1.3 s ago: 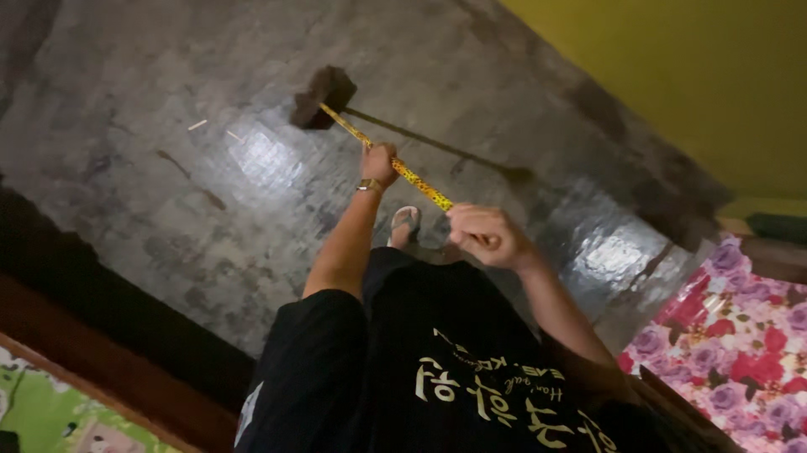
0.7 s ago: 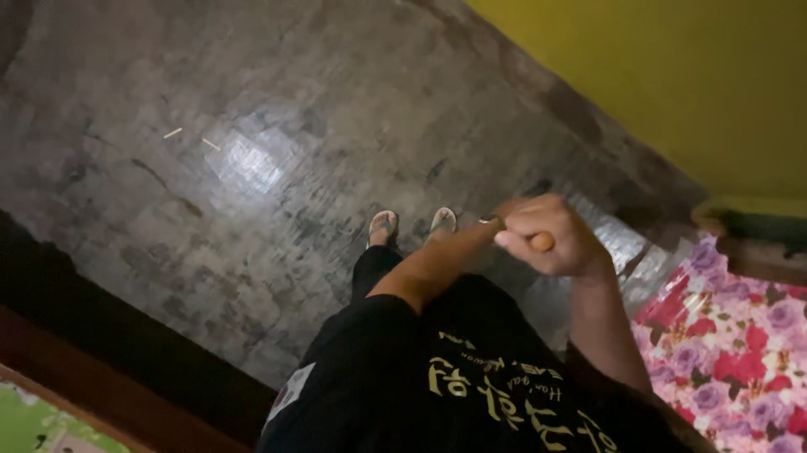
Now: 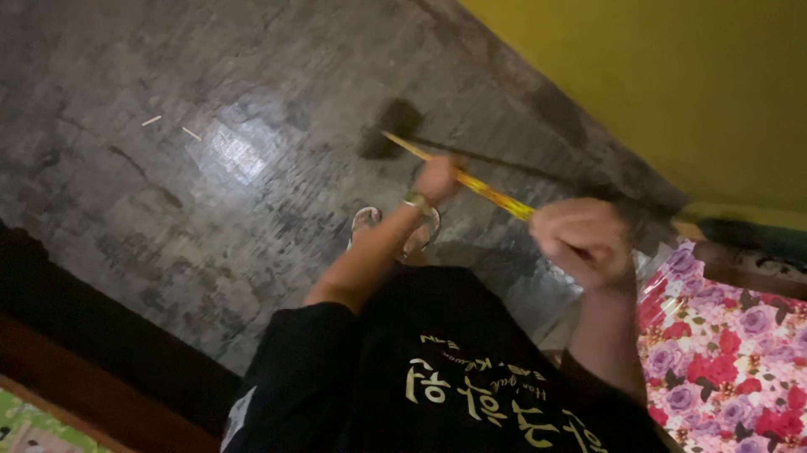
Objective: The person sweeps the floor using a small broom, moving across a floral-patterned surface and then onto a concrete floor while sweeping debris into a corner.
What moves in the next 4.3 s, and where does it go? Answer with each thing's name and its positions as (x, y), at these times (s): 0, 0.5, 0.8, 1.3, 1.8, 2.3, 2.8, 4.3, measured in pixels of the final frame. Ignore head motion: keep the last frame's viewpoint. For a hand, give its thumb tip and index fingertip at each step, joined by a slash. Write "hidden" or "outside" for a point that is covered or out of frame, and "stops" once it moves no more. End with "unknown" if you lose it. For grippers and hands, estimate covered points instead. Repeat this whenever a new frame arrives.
broom with yellow patterned handle: (462, 177) (443, 177) (406, 149) (539, 209) (456, 124) (609, 40) outside outside
left hand: (462, 181)/(461, 176) (443, 183)/(444, 177) (406, 146)/(400, 143) (522, 208)/(523, 199) (444, 128)/(442, 126) (585, 91)/(586, 86) outside outside
right hand: (543, 242)/(564, 253) (461, 224)/(496, 223) (468, 217)/(480, 220) (534, 220)/(558, 230) (538, 176)/(548, 183) outside outside outside

